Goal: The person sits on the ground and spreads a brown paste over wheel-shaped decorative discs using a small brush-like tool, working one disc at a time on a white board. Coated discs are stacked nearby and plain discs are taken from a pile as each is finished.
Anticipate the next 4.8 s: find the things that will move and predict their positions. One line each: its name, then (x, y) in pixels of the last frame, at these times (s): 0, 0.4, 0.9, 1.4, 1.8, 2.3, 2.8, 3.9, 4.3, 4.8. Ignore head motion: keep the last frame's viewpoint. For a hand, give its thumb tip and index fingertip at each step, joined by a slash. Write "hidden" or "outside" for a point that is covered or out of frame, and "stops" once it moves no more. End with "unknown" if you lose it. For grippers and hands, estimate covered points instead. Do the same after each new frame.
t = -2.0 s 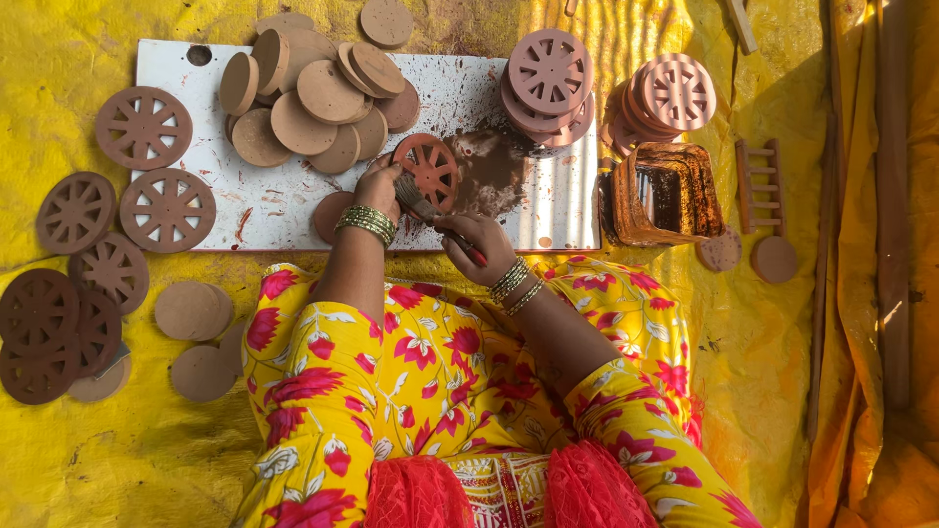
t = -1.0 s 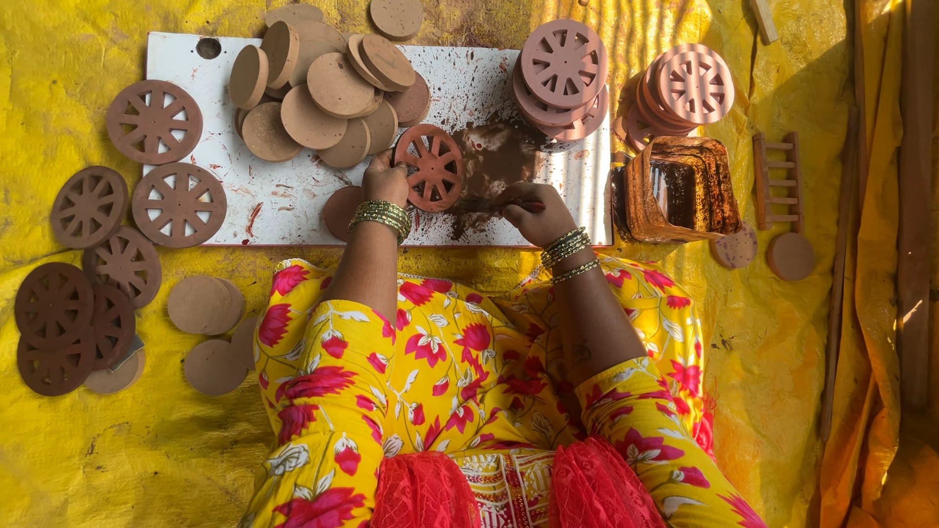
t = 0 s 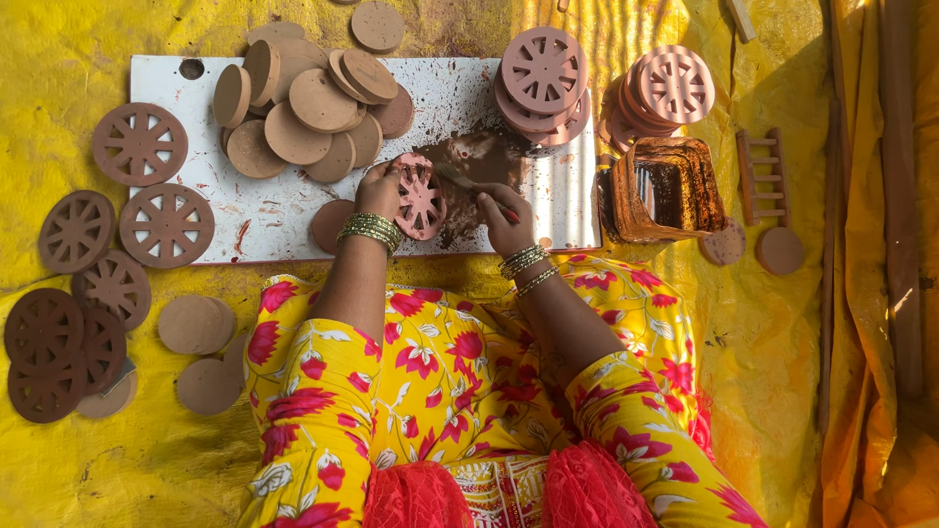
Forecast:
small spoked wheel disc: (417, 197) (412, 183) (393, 169) (421, 185) (421, 184) (415, 191) (424, 188) (425, 203) (415, 193) (417, 194)
red-handled paintbrush: (475, 189) (484, 185) (472, 210) (463, 184) (467, 187) (466, 193) (470, 184) (459, 193) (449, 200) (453, 199)
left hand: (400, 163)/(406, 160) (401, 151)/(408, 137) (372, 140)/(378, 123) (407, 155)/(414, 138) (412, 154)/(419, 135) (403, 146)/(403, 124) (418, 156)/(426, 128) (407, 179)/(422, 158) (401, 174)/(407, 152) (403, 180)/(414, 150)
right hand: (481, 194)/(473, 187) (487, 179)/(478, 173) (470, 220)/(467, 214) (468, 193)/(461, 179) (475, 195)/(467, 184) (479, 200)/(469, 189) (477, 192)/(467, 177) (468, 205)/(462, 190) (460, 214)/(451, 199) (462, 210)/(454, 197)

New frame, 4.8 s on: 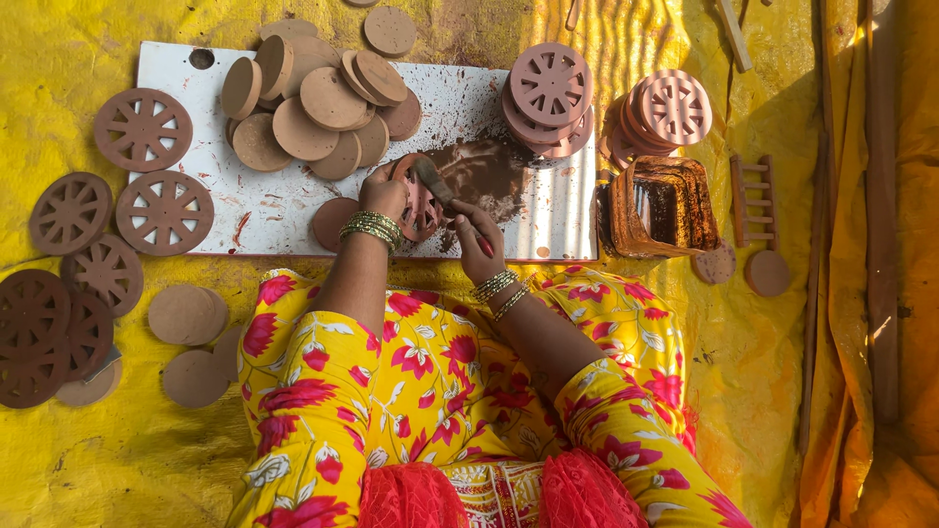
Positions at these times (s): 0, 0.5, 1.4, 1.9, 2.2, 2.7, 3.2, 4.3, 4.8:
red-handled paintbrush: (452, 205) (456, 208) (454, 211) (468, 204) (462, 195) (461, 199) (462, 207) (459, 230) (466, 220)
left hand: (403, 184)/(416, 154) (411, 159)/(421, 162) (400, 155)/(398, 138) (400, 154)/(402, 141) (400, 156)/(406, 146) (399, 153)/(403, 140) (402, 154)/(404, 145) (393, 150)/(394, 141) (390, 147)/(391, 139)
right hand: (460, 217)/(453, 204) (462, 214)/(456, 204) (463, 215)/(451, 208) (471, 207)/(465, 204) (470, 207)/(466, 196) (466, 204)/(459, 195) (470, 214)/(461, 203) (468, 227)/(460, 229) (472, 226)/(465, 221)

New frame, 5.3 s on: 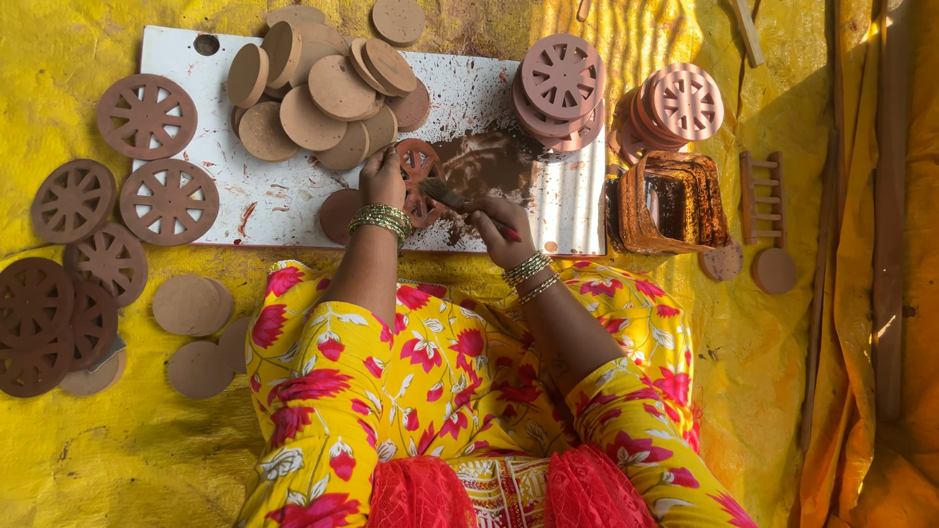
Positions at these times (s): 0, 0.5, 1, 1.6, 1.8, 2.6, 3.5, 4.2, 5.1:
small spoked wheel disc: (417, 183) (416, 185) (415, 185) (411, 184) (412, 184) (409, 176) (436, 173) (414, 182) (415, 182)
red-handled paintbrush: (469, 208) (470, 207) (466, 207) (473, 203) (482, 196) (464, 229) (464, 216) (496, 205) (473, 226)
left hand: (392, 135)/(396, 131) (399, 137)/(403, 130) (397, 145)/(401, 132) (393, 146)/(398, 128) (392, 144)/(396, 129) (384, 139)/(387, 120) (418, 148)/(418, 127) (402, 150)/(398, 139) (395, 164)/(390, 153)
right hand: (475, 214)/(467, 208) (475, 215)/(468, 207) (473, 221)/(466, 210) (479, 207)/(471, 203) (489, 199)/(482, 196) (472, 232)/(463, 229) (467, 231)/(457, 219) (498, 207)/(488, 201) (491, 226)/(477, 219)

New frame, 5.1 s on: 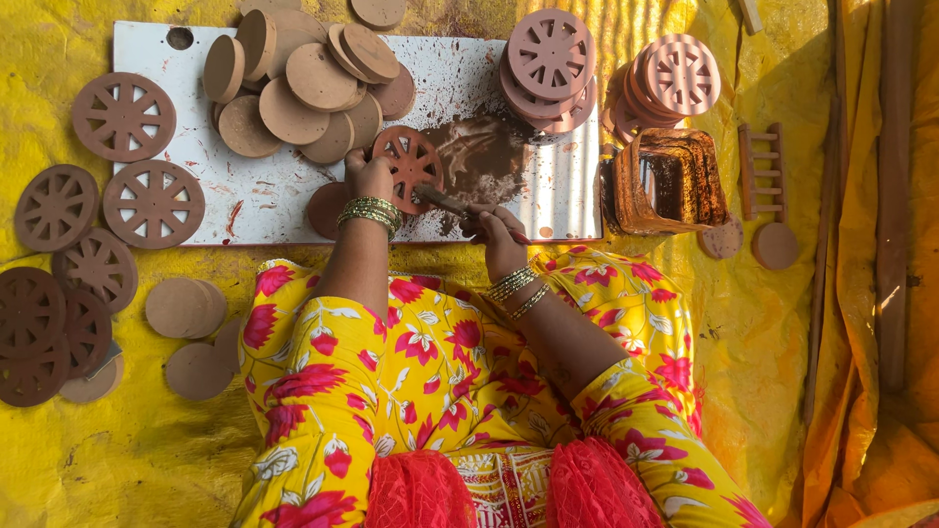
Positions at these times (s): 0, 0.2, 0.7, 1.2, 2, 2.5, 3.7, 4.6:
small spoked wheel disc: (406, 170) (405, 164) (407, 162) (414, 157) (427, 157) (419, 153) (424, 160) (426, 164)
red-handled paintbrush: (468, 213) (470, 197) (467, 207) (443, 219) (459, 216) (521, 168) (452, 203) (452, 207)
left hand: (385, 153)/(379, 142) (386, 152)/(378, 136) (384, 156)/(379, 142) (401, 137)/(399, 122) (413, 146)/(411, 138) (408, 149)/(403, 141) (410, 156)/(408, 153) (409, 161)/(397, 159)
right hand: (486, 213)/(471, 205) (487, 202)/(475, 194) (483, 218)/(474, 207) (448, 232)/(440, 219) (457, 227)/(453, 220) (517, 169)/(517, 163) (459, 225)/(445, 205) (458, 225)/(446, 207)

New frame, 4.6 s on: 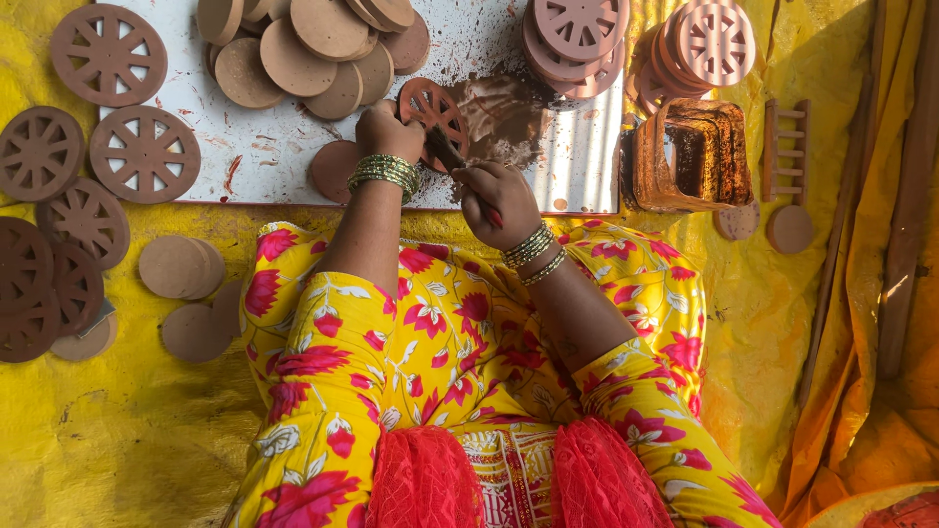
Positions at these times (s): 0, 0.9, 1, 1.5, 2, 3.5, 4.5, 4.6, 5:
small spoked wheel disc: (433, 126) (434, 119) (432, 115) (429, 110) (430, 112) (436, 108) (437, 132) (443, 137) (444, 143)
left hand: (415, 122)/(403, 119) (419, 127)/(397, 107) (421, 130)/(396, 107) (414, 129)/(395, 106) (418, 107)/(409, 99) (416, 118)/(405, 79) (416, 120)/(415, 117) (418, 123)/(415, 120) (423, 117)/(420, 105)
right hand: (467, 193)/(456, 173) (478, 195)/(466, 179) (484, 188)/(470, 172) (470, 198)/(458, 180) (478, 196)/(463, 182) (478, 181)/(475, 170) (480, 186)/(476, 175) stops

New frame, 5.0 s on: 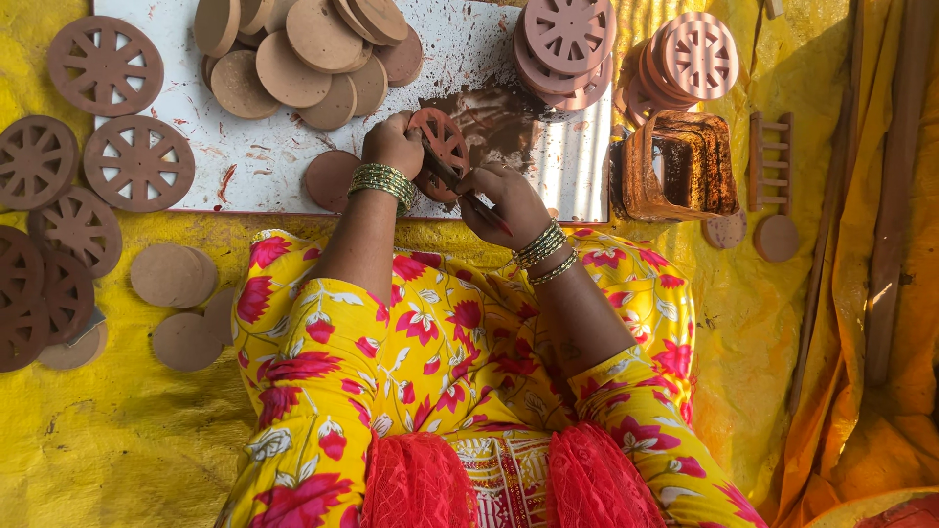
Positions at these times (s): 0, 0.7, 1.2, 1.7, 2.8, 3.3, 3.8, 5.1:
small spoked wheel disc: (437, 154) (436, 155) (437, 150) (436, 144) (429, 145) (434, 132) (438, 135) (437, 125)
red-handled paintbrush: (464, 186) (468, 177) (474, 165) (470, 164) (488, 155) (492, 151) (499, 160) (508, 151)
left hand: (416, 128)/(414, 116) (411, 118)/(408, 112) (420, 119)/(423, 121) (424, 126)/(422, 117) (409, 121)/(402, 105) (418, 124)/(415, 88) (420, 129)/(428, 103) (422, 136)/(422, 112)
right hand: (465, 200)/(465, 188) (464, 195)/(463, 184) (466, 170)/(475, 149) (471, 174)/(467, 147) (481, 160)/(487, 150) (484, 155)/(493, 148) (491, 156)/(495, 158) (499, 145)/(505, 150)

